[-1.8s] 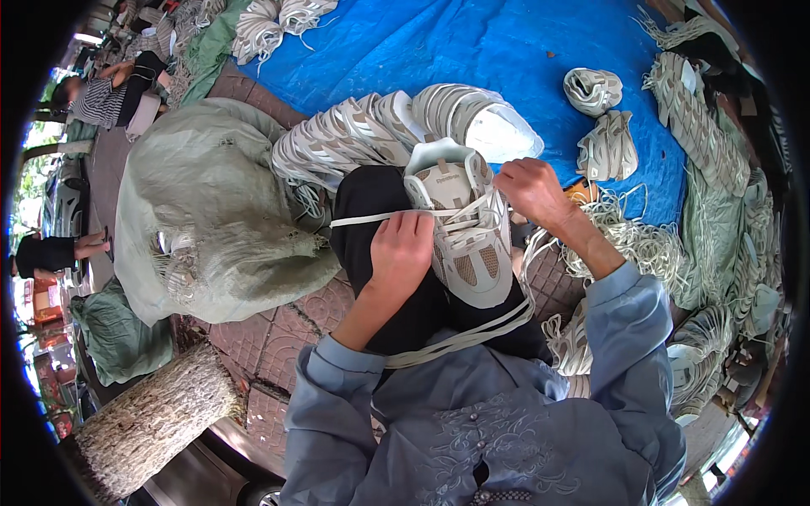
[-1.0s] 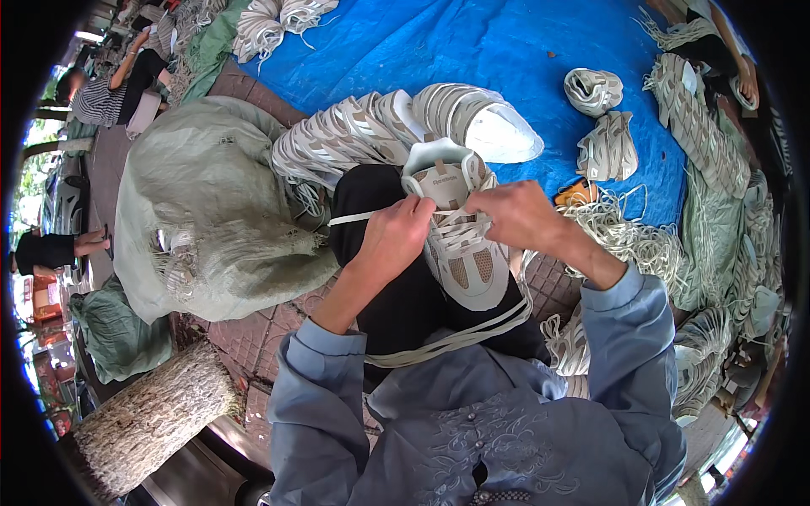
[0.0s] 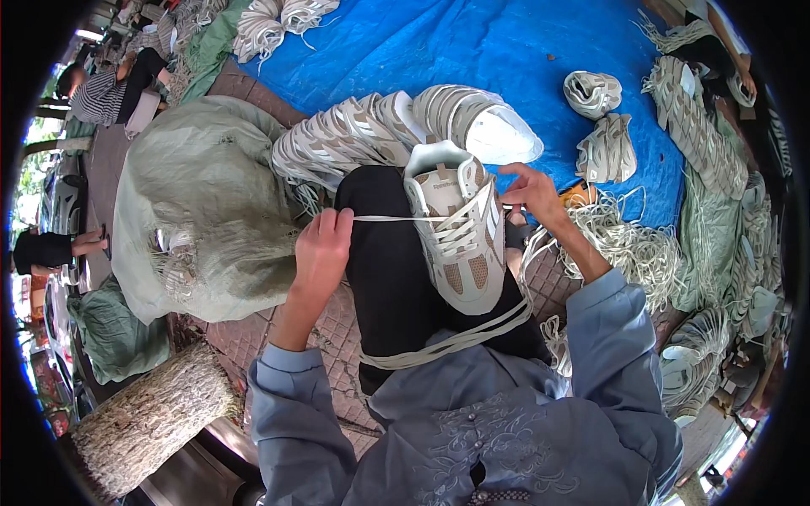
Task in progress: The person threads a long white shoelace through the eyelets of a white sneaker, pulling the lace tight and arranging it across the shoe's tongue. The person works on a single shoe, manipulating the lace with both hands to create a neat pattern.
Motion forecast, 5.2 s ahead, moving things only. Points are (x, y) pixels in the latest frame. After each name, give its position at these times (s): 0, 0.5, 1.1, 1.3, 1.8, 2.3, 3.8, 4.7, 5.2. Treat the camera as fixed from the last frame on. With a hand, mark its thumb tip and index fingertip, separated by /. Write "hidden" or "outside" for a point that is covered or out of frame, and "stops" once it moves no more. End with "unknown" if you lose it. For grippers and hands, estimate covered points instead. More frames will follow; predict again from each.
white and beige sneaker upper: (458, 228) (458, 228) (458, 228) (458, 228) (458, 228) (460, 228) (450, 231) (444, 236) (457, 233)
left hand: (344, 227)/(349, 212) (318, 173)/(329, 163) (132, 249)/(134, 241) (129, 273)/(130, 268) (194, 228)/(198, 217) (420, 226)/(420, 226) (444, 226)/(442, 226) (451, 222)/(446, 223) (415, 221)/(428, 219)
right hand: (501, 193)/(497, 177) (515, 162)/(503, 147) (571, 149)/(562, 137) (657, 129)/(649, 117) (750, 159)/(748, 149) (443, 229)/(440, 230) (484, 222)/(486, 218) (479, 219)/(484, 215) (435, 239)/(435, 235)

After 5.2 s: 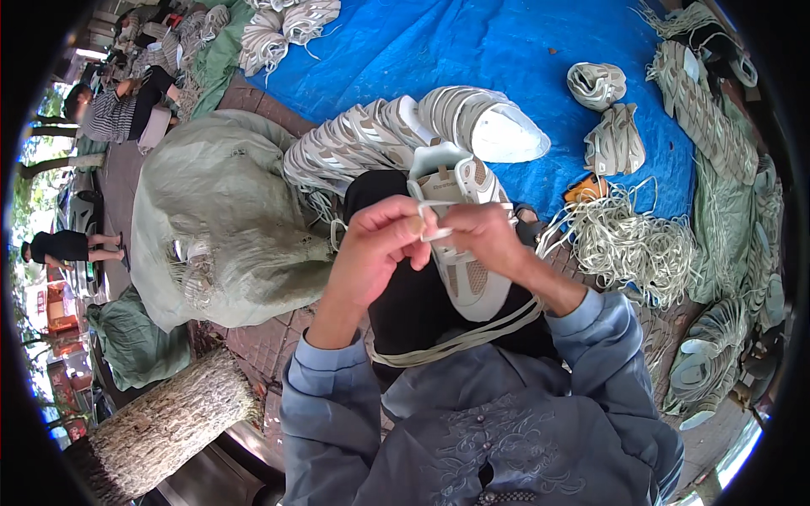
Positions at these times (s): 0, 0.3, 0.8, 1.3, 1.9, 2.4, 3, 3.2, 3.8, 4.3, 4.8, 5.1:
long white shoelace: (442, 231) (458, 220) (459, 216) (464, 217) (459, 213) (458, 215) (461, 220) (462, 221) (465, 219) (461, 221) stops
left hand: (415, 223)/(428, 220) (220, 216)/(222, 208) (279, 195)/(278, 185) (362, 176)/(365, 168) (157, 214)/(160, 209) (161, 211)/(163, 207) (179, 216)/(184, 210) (179, 223)/(183, 217) (152, 252)/(157, 251) (168, 223)/(172, 221) (297, 177)/(290, 169) (424, 215)/(426, 202)
right hand: (439, 240)/(439, 235) (615, 85)/(602, 83) (698, 73)/(688, 65) (709, 76)/(700, 68) (702, 66)/(694, 59) (640, 115)/(633, 109) (495, 204)/(492, 203) (499, 218)/(499, 211) (494, 206)/(497, 203) (553, 151)/(542, 153) (497, 151)/(489, 133) (485, 201)/(475, 201)

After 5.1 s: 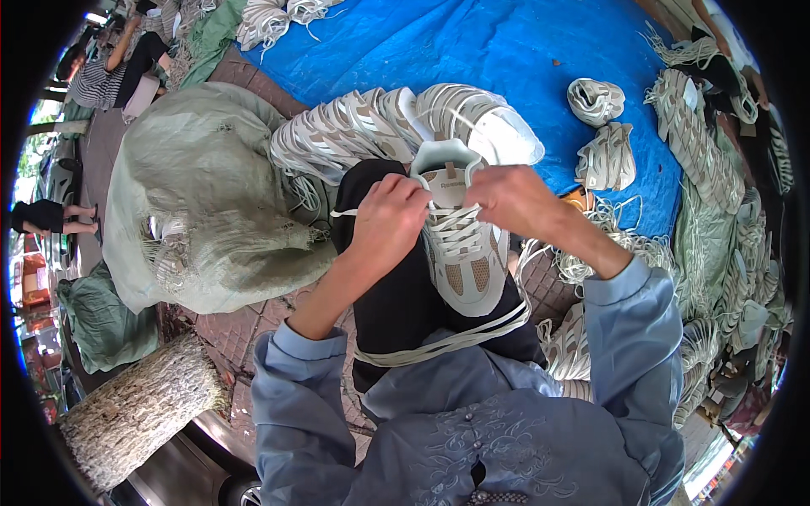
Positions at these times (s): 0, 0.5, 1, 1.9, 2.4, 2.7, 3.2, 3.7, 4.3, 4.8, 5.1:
left hand: (422, 211)/(427, 197) (443, 228)/(441, 223) (434, 228)/(434, 225) (463, 221)/(464, 220) (443, 209)/(446, 203) (422, 215)/(420, 205) (359, 199)/(359, 199) (372, 192)/(372, 190) (458, 185)/(456, 186) (202, 129)/(221, 129) (149, 177)/(160, 167)
right hand: (487, 203)/(477, 202) (476, 227)/(478, 222) (465, 221)/(471, 218) (486, 216)/(486, 206) (484, 227)/(485, 219) (491, 218)/(493, 211) (481, 213)/(482, 204) (488, 193)/(488, 189) (472, 190)/(473, 174) (452, 184)/(441, 174) (651, 70)/(631, 55)

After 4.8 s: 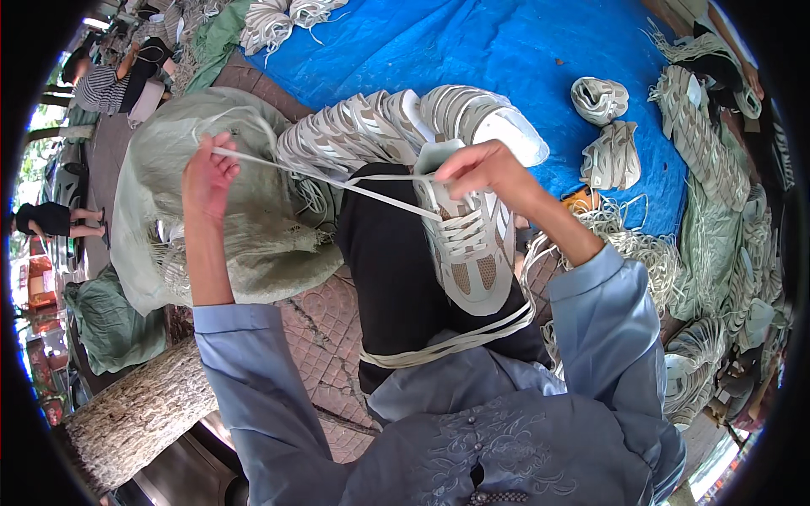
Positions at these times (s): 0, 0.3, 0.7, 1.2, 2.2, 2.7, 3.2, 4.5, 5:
left hand: (207, 135)/(226, 135) (155, 181)/(166, 172) (120, 232)/(128, 222) (249, 172)/(261, 158) (441, 204)/(444, 199) (438, 209)/(441, 206) (440, 213)/(441, 213) (433, 220)/(435, 215) (433, 221)/(436, 219)
right hand: (454, 186)/(444, 176) (651, 68)/(631, 53) (769, 168)/(763, 156) (617, 148)/(607, 146) (477, 212)/(477, 210) (468, 216)/(467, 212) (465, 208)/(463, 204) (459, 218)/(458, 207) (459, 218)/(459, 209)

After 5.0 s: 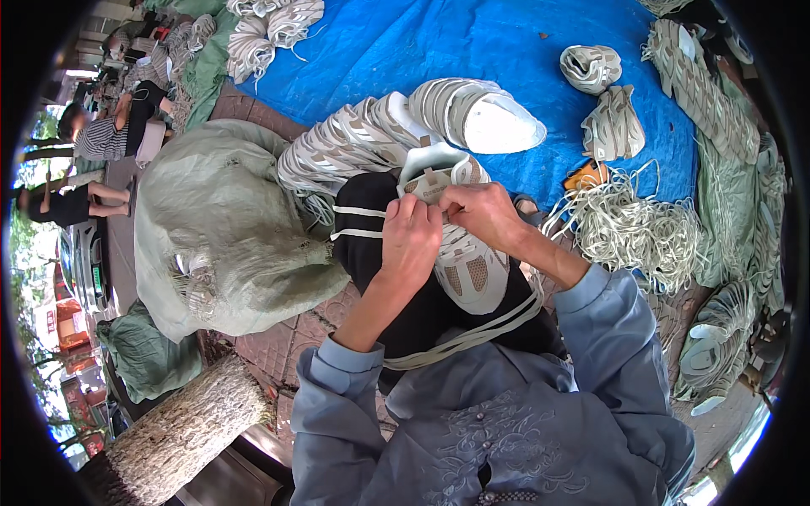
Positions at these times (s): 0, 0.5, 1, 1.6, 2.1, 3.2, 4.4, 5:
long white shoelace: (452, 234) (454, 234) (457, 232) (457, 230) (464, 233) (468, 228) stops
left hand: (427, 222)/(428, 219) (436, 220)/(441, 216) (440, 223)/(446, 212) (439, 217)/(445, 203) (448, 216)/(443, 197) (455, 208)/(452, 200) (462, 206)/(455, 197) (462, 207)/(458, 199)
right hand: (453, 215)/(450, 206) (457, 220)/(456, 207) (462, 218)/(460, 207) (460, 201)/(453, 183) (453, 198)/(432, 182) (455, 190)/(430, 176) (470, 188)/(440, 169) (466, 182)/(434, 169)

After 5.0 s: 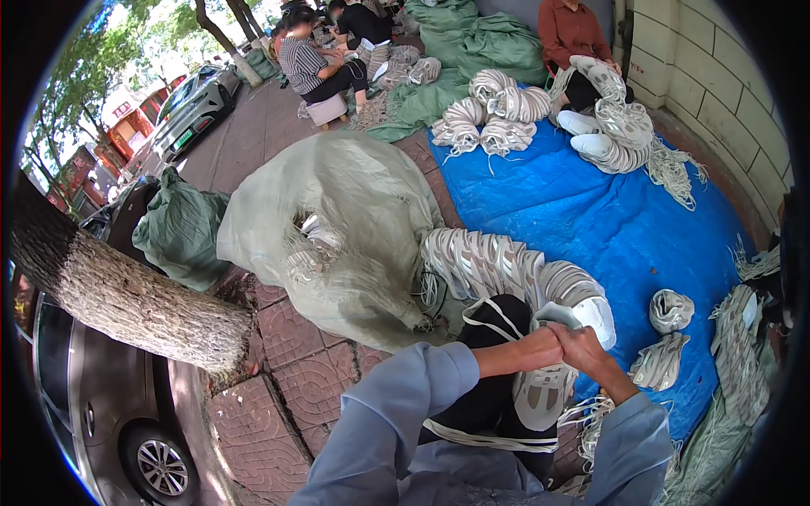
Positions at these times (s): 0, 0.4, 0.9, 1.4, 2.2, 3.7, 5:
long white shoelace: (547, 372) (547, 371) (553, 363) (553, 356) (555, 358) (542, 362) (551, 358)
left hand: (549, 357)/(550, 351) (547, 361)/(548, 351) (542, 360)/(542, 352) (418, 253)/(423, 250) (258, 250)/(258, 248) (509, 339)/(508, 336) (501, 328)/(505, 322)
right hand: (560, 344)/(551, 323) (594, 338)/(584, 323) (602, 351)/(594, 344) (640, 325)/(635, 319) (681, 301)/(676, 294) (559, 355)/(555, 350) (647, 301)/(645, 296)

